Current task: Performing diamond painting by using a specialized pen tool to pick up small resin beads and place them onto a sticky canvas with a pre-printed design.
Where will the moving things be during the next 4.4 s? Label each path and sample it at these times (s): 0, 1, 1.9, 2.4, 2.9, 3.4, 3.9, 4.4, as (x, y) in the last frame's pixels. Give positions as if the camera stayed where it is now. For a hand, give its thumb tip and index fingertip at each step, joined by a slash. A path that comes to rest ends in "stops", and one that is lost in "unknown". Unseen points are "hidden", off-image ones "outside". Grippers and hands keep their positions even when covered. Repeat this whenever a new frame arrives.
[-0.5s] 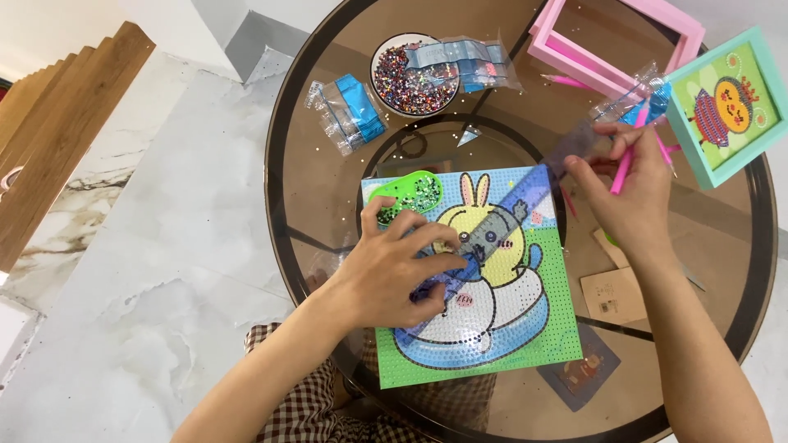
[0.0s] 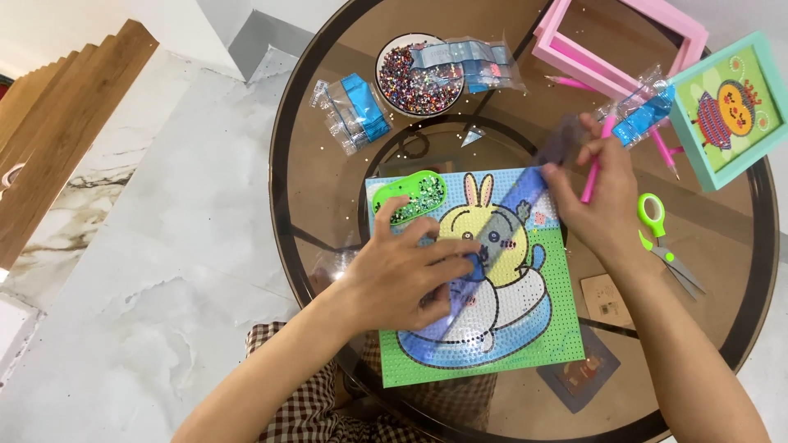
translucent blue ruler: (495, 236) (504, 287) stops
green bead tray: (410, 197) (410, 197) (451, 254) stops
pink diamond painting pen: (597, 160) (558, 197) (526, 242) (600, 203) (574, 198) (578, 212) (532, 244) (545, 248)
left hand: (448, 288)/(466, 270) (428, 226)/(401, 153) (457, 279)/(456, 230) stops
right hand: (550, 168)/(580, 165) (550, 207)/(553, 222) (485, 251)/(522, 269) (560, 231)/(591, 235) (544, 211)/(572, 227) (540, 231)/(567, 249) (492, 259)/(523, 272) (522, 259)/(516, 250)

